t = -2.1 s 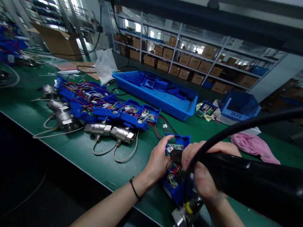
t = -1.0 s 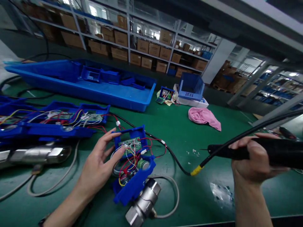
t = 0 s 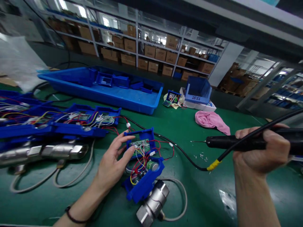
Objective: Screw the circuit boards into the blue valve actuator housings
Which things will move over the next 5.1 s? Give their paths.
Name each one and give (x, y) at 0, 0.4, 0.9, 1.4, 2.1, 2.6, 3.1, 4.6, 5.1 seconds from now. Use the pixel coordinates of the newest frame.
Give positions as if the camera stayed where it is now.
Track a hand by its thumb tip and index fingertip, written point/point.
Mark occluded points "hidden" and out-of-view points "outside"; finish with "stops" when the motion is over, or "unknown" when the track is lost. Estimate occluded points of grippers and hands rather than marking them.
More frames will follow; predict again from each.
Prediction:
black electric screwdriver: (233, 137) (200, 124) (183, 123) (184, 123) (185, 122) (186, 122) (192, 120) (186, 124) hidden
left hand: (136, 147)/(135, 139) (134, 148)/(137, 145) (135, 147)/(138, 147) (135, 148)/(138, 148) (129, 144)/(127, 134) (130, 150)/(125, 149) (119, 160)/(124, 165) (130, 147)/(127, 154) (130, 145)/(127, 153)

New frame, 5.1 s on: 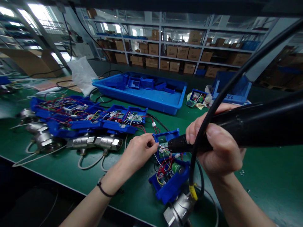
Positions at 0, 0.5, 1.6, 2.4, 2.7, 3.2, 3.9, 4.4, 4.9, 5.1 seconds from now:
black electric screwdriver: hidden hidden (242, 127) (237, 128) (242, 127) (252, 124) (247, 123) (248, 117) (240, 123) (237, 127)
left hand: (157, 143)/(154, 151) (158, 146)/(156, 150) (168, 148)/(165, 141) (158, 149)/(155, 149) (159, 151)/(157, 158) (166, 147)/(165, 144) (158, 149)/(156, 153) (164, 148)/(162, 149) (156, 158)/(154, 162) (154, 160)/(152, 164)

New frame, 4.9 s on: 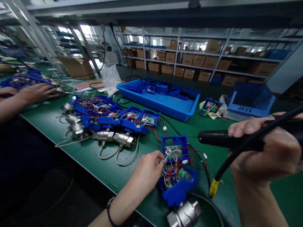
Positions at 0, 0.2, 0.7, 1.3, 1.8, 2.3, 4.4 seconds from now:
black electric screwdriver: (253, 137) (249, 141) (236, 139) (215, 146) (222, 142) (230, 139) (215, 159)
blue valve actuator housing with circuit board and metal valve: (178, 178) (178, 178) (179, 180) (181, 179) (180, 170) (178, 180) (179, 178)
left hand: (164, 161)/(162, 164) (162, 162)/(160, 166) (168, 162)/(171, 165) (170, 163)/(174, 169) (166, 160)/(163, 149) (171, 154)/(171, 157) (172, 151)/(165, 157)
right hand: (259, 129)/(277, 118) (253, 131)/(268, 118) (213, 135)/(217, 125) (212, 135)/(217, 127) unknown

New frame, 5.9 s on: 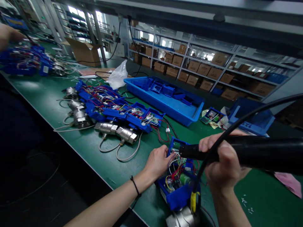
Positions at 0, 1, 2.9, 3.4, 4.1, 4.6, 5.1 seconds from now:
black electric screwdriver: hidden (262, 154) (256, 157) (252, 163) (246, 164) stops
left hand: (175, 154)/(167, 158) (172, 152)/(168, 147) (152, 162)/(155, 156) (160, 144)/(175, 149) (169, 168)/(169, 160) (168, 165)/(168, 166) (168, 161)/(162, 145)

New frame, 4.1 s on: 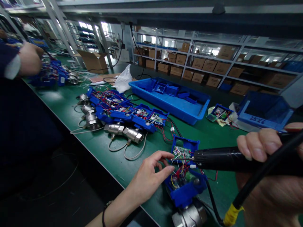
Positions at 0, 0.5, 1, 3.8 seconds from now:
black electric screwdriver: (253, 160) (254, 160) (255, 158) (263, 154)
left hand: (174, 166)/(174, 158) (173, 162)/(173, 164) (173, 159)/(167, 144) (183, 155)/(184, 152)
right hand: outside/(290, 134) (301, 149)/(290, 135) (299, 148)/(288, 138) (207, 141)/(217, 134)

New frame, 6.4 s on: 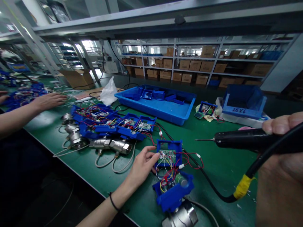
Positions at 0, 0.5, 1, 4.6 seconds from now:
black electric screwdriver: hidden (264, 139) (261, 139) (232, 148)
blue valve actuator housing with circuit board and metal valve: (172, 183) (172, 181) (146, 142) (147, 139)
left hand: (159, 154)/(156, 149) (190, 209)/(193, 184) (145, 152)/(158, 144) (192, 177)/(192, 167)

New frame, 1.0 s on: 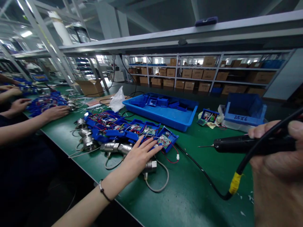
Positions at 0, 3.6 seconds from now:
black electric screwdriver: (258, 144) (233, 153)
left hand: (150, 155)/(163, 148) (195, 182)/(195, 171)

